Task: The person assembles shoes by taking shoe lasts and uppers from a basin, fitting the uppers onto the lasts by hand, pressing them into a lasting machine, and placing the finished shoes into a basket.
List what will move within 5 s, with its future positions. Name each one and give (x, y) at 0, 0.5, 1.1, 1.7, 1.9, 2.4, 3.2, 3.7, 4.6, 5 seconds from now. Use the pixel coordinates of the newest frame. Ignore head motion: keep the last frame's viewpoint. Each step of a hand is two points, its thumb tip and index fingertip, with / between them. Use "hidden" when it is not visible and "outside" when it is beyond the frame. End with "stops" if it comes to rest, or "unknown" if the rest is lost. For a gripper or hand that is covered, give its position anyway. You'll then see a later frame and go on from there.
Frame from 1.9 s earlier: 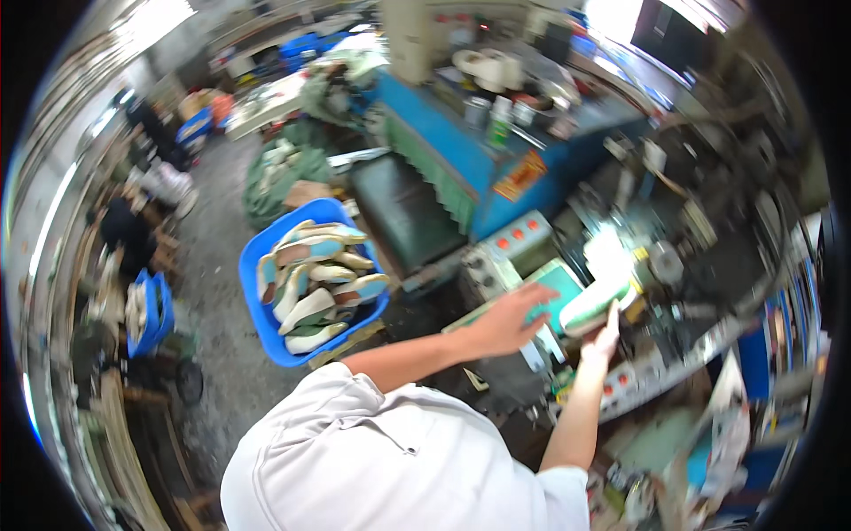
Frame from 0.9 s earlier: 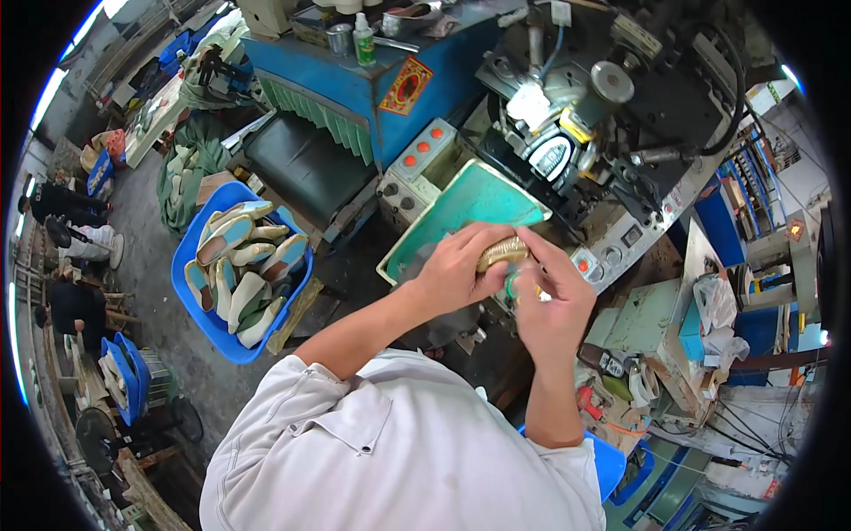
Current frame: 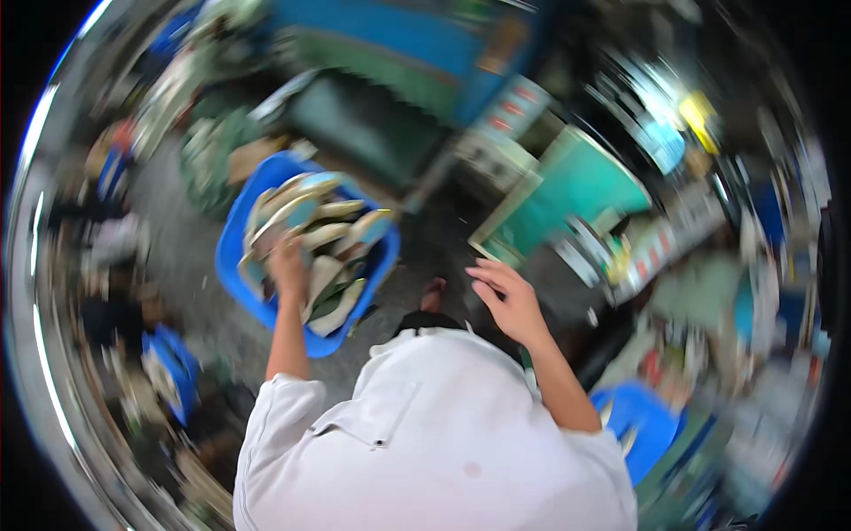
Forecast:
cream shoe on green last with blue insole: (283, 226) (255, 256) (305, 211) (289, 219) stops
cream shoe on green last with blue insole: (605, 416) (620, 408) (634, 406) (669, 318) (647, 279) (684, 276) (684, 302) (698, 275) (678, 182) (677, 165)
left hand: (296, 243)/(295, 235) (292, 276)/(270, 282) (421, 247)/(407, 221) (565, 311)/(590, 299) (567, 280)/(565, 266) (601, 288)/(610, 280) (589, 314)/(602, 315) (597, 308)/(603, 307) (631, 176)/(625, 169) (645, 141)/(639, 149)
right hand: (477, 286)/(474, 271) (606, 409)/(615, 410) (606, 417)/(619, 422) (610, 322)/(629, 321) (605, 310)/(620, 309) (634, 314)/(651, 315) (626, 330)/(634, 301) (636, 306)/(647, 266) (653, 189)/(648, 194) (668, 158)/(655, 168)

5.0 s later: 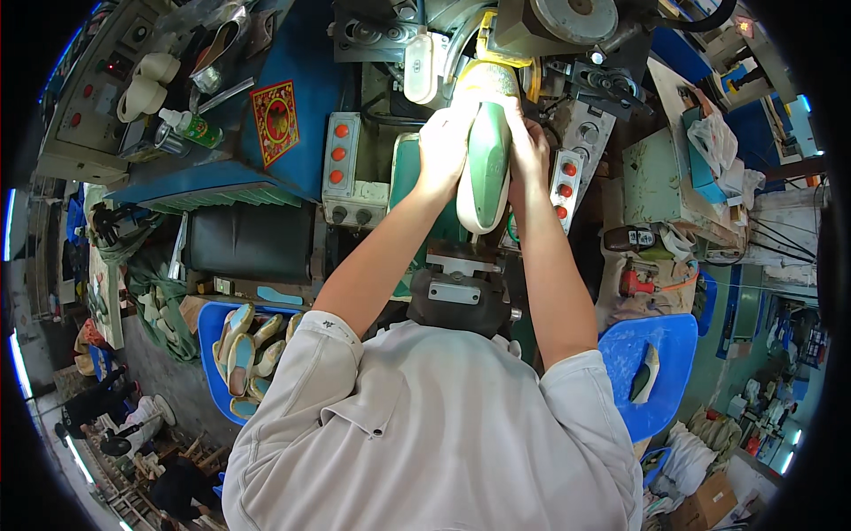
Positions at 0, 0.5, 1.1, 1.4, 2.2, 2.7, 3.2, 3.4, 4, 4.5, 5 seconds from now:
cream shoe on green last with blue insole: (485, 149) (483, 147) (478, 148) (477, 140) (471, 145) (478, 135) (486, 140) (451, 135) (454, 148) (450, 152) (466, 152)
cream shoe on green last with blue insole: (644, 373) (644, 373) (644, 373) (644, 373) (644, 373) (644, 373) (644, 373) (644, 373) (640, 367) (617, 356) (603, 362)
left hand: (472, 106)/(475, 115) (468, 104)/(477, 116) (486, 112)/(482, 76) (489, 114)/(477, 68) (443, 132)/(454, 135) (446, 122)/(469, 131) (458, 124)/(471, 124) (430, 125)/(442, 127) (442, 181)/(413, 154) (440, 183)/(409, 155) (450, 191)/(430, 161)
right hand: (512, 102)/(510, 119) (504, 96)/(496, 116) (492, 116)/(521, 123) (467, 127)/(505, 95) (501, 143)/(491, 138) (475, 132)/(482, 137) (489, 141)/(491, 143) (565, 216)/(585, 204) (635, 373)/(652, 372) (613, 370)/(625, 362) (604, 370)/(618, 359)

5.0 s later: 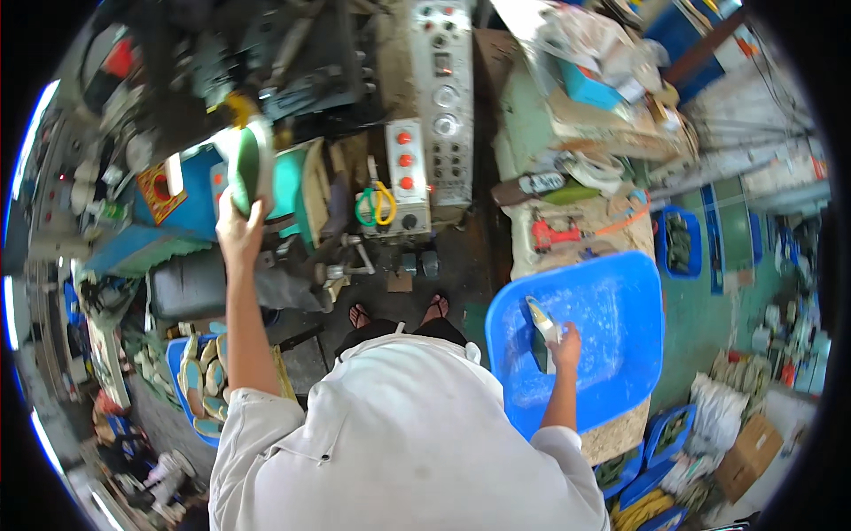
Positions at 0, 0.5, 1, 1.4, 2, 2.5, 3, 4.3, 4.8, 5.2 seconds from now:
cream shoe on green last with blue insole: (249, 166) (249, 169) (260, 158) (254, 157) (177, 250) (194, 272) (175, 355) hidden hidden hidden
cream shoe on green last with blue insole: (544, 335) (492, 354) hidden hidden hidden hidden hidden (545, 329) (525, 320) (295, 363)
left hand: (258, 199)/(239, 183) (246, 236)/(224, 219) (213, 299)/(207, 290) (218, 274)/(214, 264) (194, 216)/(206, 191) (252, 259)/(233, 224) (219, 321)/(199, 296) (197, 255)/(183, 240) (357, 293)/(367, 268) (257, 364)/(269, 324)
right hand: (550, 343)/(565, 327) (349, 175)/(355, 166) (304, 134)/(302, 138) (297, 130)/(289, 137) (266, 238)/(274, 217) (248, 251)/(233, 221) (197, 319)/(194, 305) (543, 342)/(559, 327) (516, 348)/(533, 346) (318, 343)/(307, 338)

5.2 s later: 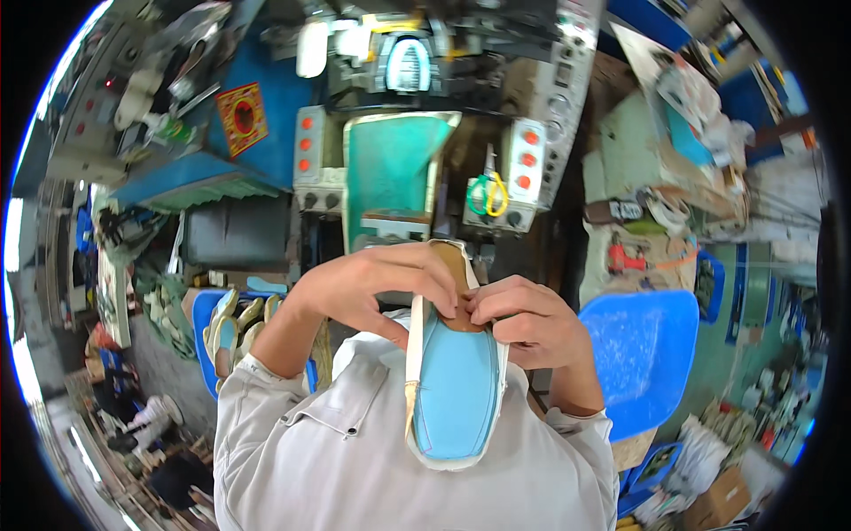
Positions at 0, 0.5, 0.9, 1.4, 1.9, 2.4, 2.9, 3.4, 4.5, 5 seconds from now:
cream shoe on green last with blue insole: (455, 358) (374, 313) (378, 321) (405, 303) (397, 300) (408, 296) (406, 300) (407, 297) (371, 238) (385, 263)
left hand: (411, 358)/(450, 316) (345, 321)/(340, 290) (358, 338)/(349, 306) (377, 307)/(346, 290) (365, 309)/(358, 310) (375, 323)/(373, 328) (374, 325)/(376, 329) (366, 318)/(373, 321) (360, 251)/(333, 253) (407, 293)/(416, 269)
right hand: (489, 339)/(497, 337) (420, 299)/(429, 290) (418, 336)/(398, 329) (450, 307)/(447, 295) (433, 312)/(435, 310) (456, 308)/(462, 299) (447, 314)/(460, 302) (446, 316)/(459, 304) (416, 239)/(421, 241) (402, 282)/(389, 225)

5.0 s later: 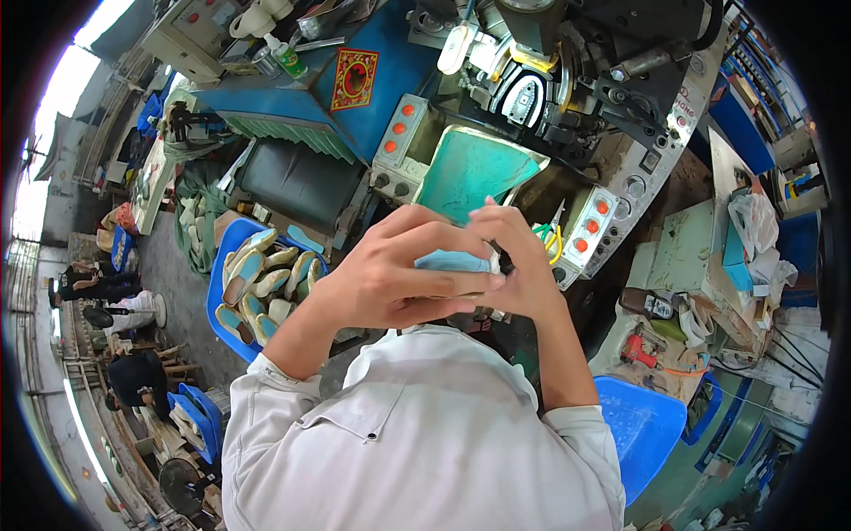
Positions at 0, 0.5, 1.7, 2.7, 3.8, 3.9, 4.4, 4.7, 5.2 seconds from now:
cream shoe on green last with blue insole: (455, 268) (464, 216) (513, 141) (509, 140) (510, 148) (509, 149) (522, 143) (527, 142) (534, 147)
left hand: (466, 302)/(487, 284) (454, 196)/(461, 159) (509, 96)/(519, 117) (505, 116)/(497, 97) (489, 130)/(498, 134) (489, 126)/(498, 130) (503, 129)/(516, 130) (507, 127)/(522, 132) (512, 151)/(515, 153)
right hand: (456, 291)/(469, 237) (480, 201)/(506, 190) (541, 103)/(543, 126) (531, 128)/(558, 137) (540, 155)/(535, 158) (536, 159)/(534, 154) (496, 145)/(545, 149) (504, 144)/(541, 148) (505, 155)/(537, 150)

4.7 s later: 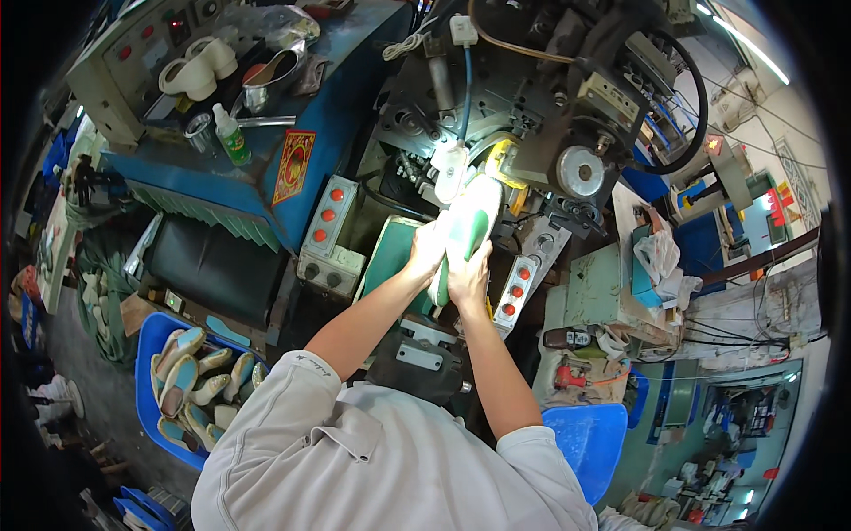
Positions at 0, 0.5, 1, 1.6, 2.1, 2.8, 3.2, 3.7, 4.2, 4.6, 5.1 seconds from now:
cream shoe on green last with blue insole: (467, 234) (473, 237) (468, 243) (464, 247) (440, 262) (436, 255) (436, 251) (455, 306) (462, 367) (477, 354) (477, 368)
left hand: (448, 219)/(459, 222) (451, 241)/(450, 240) (449, 245)/(453, 243) (450, 246)/(457, 246) (426, 245)/(420, 242) (444, 280)/(424, 242) (445, 276)/(415, 239) (486, 339)/(440, 314) (457, 422)/(436, 349) (443, 366)/(441, 299) (488, 379)/(485, 326)
right hand: (451, 241)/(477, 236) (454, 252)/(475, 239) (452, 253)/(462, 236) (450, 259)/(453, 243) (524, 290)/(515, 283) (551, 210)/(568, 198) (553, 199)/(575, 179) (552, 195)/(567, 176) (644, 226)/(635, 217) (537, 314)/(475, 308) (487, 371)/(478, 343)

